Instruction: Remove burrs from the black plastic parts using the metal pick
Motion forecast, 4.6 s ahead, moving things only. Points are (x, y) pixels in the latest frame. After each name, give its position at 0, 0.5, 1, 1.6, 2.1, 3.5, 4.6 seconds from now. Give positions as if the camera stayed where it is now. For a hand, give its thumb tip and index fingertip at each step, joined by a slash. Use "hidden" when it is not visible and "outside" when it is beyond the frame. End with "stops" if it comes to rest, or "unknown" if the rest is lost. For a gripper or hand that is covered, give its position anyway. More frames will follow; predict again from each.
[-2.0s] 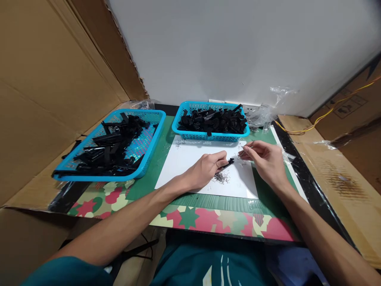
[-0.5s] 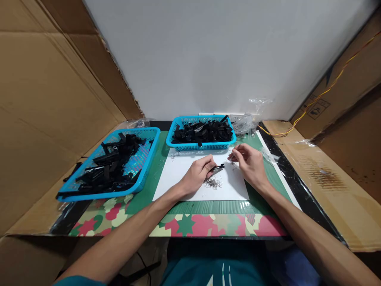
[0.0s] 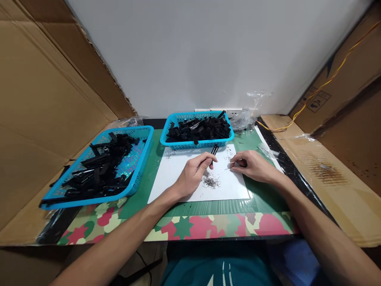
black plastic part: (213, 153) (213, 151) (211, 151) (215, 155) (217, 157) (223, 163) (214, 168)
thin metal pick: (235, 162) (222, 168) (223, 170) (226, 165) (230, 173) (234, 173) (217, 155)
left hand: (212, 159)/(216, 163) (215, 162)/(219, 165) (214, 163)/(218, 166) (217, 169)/(221, 170) (216, 168)/(214, 154) (217, 167)/(227, 159) (215, 173)/(216, 172)
right hand: (230, 167)/(231, 169) (219, 174)/(218, 175) (220, 176)/(219, 177) (218, 167)/(219, 168) (224, 167)/(225, 172) (225, 167)/(221, 171) (208, 157)/(215, 160)

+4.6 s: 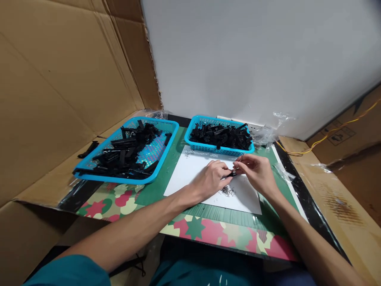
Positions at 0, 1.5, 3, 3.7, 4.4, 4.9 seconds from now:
black plastic part: hidden hidden hidden hidden (210, 155) (237, 169)
thin metal pick: (240, 161) hidden (266, 165) (264, 168) (260, 166) (255, 169)
left hand: (231, 178)/(232, 178) (221, 124)/(223, 116) (132, 147)/(122, 151) (132, 148)/(121, 149) (220, 141)/(214, 146) (253, 171)/(244, 173)
right hand: (233, 162)/(236, 165) (254, 165)/(253, 171) (259, 168)/(254, 169) (256, 171)/(252, 172) (253, 166)/(250, 167) (247, 166)/(244, 168)

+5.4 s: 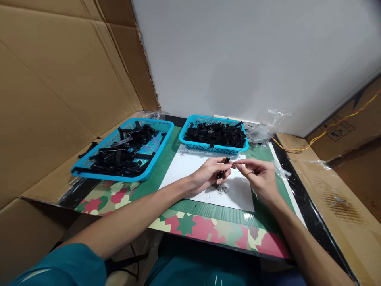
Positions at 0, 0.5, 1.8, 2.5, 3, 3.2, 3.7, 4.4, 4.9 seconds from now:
black plastic part: (223, 168) (223, 169) (227, 171) (228, 172) (228, 170) (229, 171) (231, 171) (229, 169) (225, 152)
thin metal pick: (246, 171) (244, 171) (241, 170) (239, 171) (249, 166) (248, 163) (241, 162) (240, 163) (233, 173)
left hand: (235, 164)/(233, 168) (235, 165)/(231, 169) (234, 178)/(231, 178) (233, 172)/(222, 185) (231, 173)/(230, 177) (231, 173)/(231, 177) (231, 171)/(228, 179) (232, 165)/(220, 177) (228, 159)/(229, 161)
right hand: (237, 165)/(233, 165) (236, 166)/(232, 166) (236, 171)/(237, 174) (235, 172)/(237, 175) (244, 165)/(239, 166) (243, 161)/(240, 162) (237, 163)/(241, 167) (236, 161)/(239, 166) (233, 172)/(229, 176)

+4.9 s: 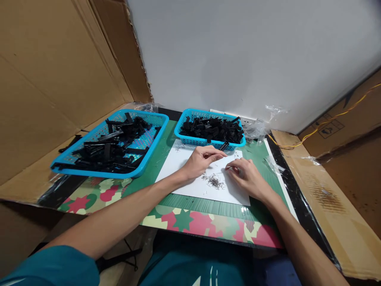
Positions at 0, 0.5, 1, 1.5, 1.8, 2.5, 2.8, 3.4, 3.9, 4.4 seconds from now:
black plastic part: (222, 148) (220, 146) (220, 149) (226, 153) (227, 153) (230, 159) (232, 156) (230, 155) (231, 154) (228, 163)
thin metal pick: (230, 168) (231, 166) (233, 163) (235, 159) (233, 160) (239, 166) (242, 169) (237, 174) (235, 173) (235, 170)
left hand: (226, 155)/(226, 156) (223, 153)/(222, 159) (224, 156)/(222, 161) (228, 161)/(227, 166) (230, 160)/(226, 165) (230, 163)/(227, 172) (232, 166)/(232, 152) (231, 166)/(232, 147) (231, 165)/(231, 148) (228, 159)/(236, 161)
right hand: (229, 168)/(225, 171) (221, 172)/(220, 175) (220, 174)/(221, 178) (231, 159)/(230, 163) (231, 161)/(229, 162) (233, 165)/(229, 168) (240, 161)/(238, 161) (233, 166)/(231, 167) (234, 168)/(229, 169) (235, 165)/(230, 163)

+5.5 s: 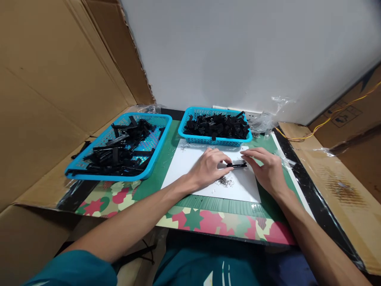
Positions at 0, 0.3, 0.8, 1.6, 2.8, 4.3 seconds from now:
black plastic part: (236, 165) (233, 166) (232, 168) (189, 109) hidden hidden
thin metal pick: (242, 157) (242, 155) (242, 156) (248, 159) hidden (259, 157)
left hand: (233, 169)/(231, 165) (233, 170)/(232, 167) (232, 171)/(232, 170) (189, 110)/(186, 110) (124, 150)/(123, 148) (242, 167)/(242, 165)
right hand: (244, 156)/(239, 156) (236, 158)/(237, 154) (234, 162)/(234, 165) (256, 156)/(248, 159) (249, 169)/(250, 172) (250, 163)/(251, 165)

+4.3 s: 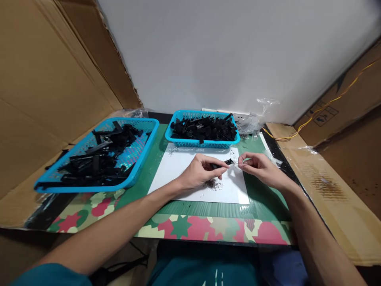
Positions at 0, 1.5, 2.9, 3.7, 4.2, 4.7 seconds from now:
black plastic part: (222, 164) (216, 168) (221, 172) (222, 171) (223, 170) (213, 159)
thin metal pick: (246, 160) (240, 161) (233, 167) (233, 159) (232, 162) (227, 176)
left hand: (229, 172)/(230, 169) (226, 169)/(225, 162) (225, 179)/(223, 172) (224, 177)/(225, 171) (225, 175)/(226, 170) (216, 161)/(222, 159)
right hand: (237, 166)/(240, 169) (234, 162)/(235, 165) (230, 168)/(228, 172) (227, 159)/(232, 163) (226, 161)/(231, 164) (223, 177)/(222, 182)

